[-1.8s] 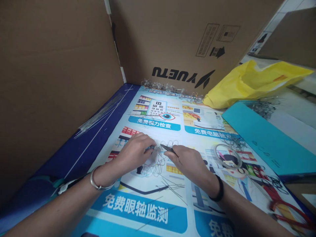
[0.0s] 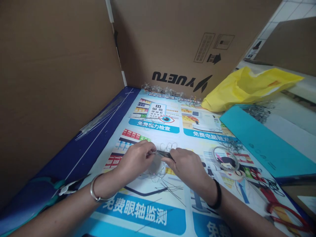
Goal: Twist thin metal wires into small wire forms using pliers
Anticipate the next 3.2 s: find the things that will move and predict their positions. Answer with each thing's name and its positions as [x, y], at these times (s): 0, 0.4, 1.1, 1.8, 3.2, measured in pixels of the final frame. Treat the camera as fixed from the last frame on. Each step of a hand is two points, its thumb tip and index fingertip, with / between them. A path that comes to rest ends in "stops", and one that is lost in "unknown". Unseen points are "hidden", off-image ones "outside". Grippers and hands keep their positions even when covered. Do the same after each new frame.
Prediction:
left hand: [151, 153]/[155, 154] [153, 156]/[155, 150] [151, 157]/[154, 159] [151, 160]/[153, 161] [151, 158]/[151, 161]
right hand: [162, 159]/[173, 160] [164, 155]/[173, 161] [162, 157]/[172, 166] [161, 159]/[171, 167] [164, 156]/[174, 163]

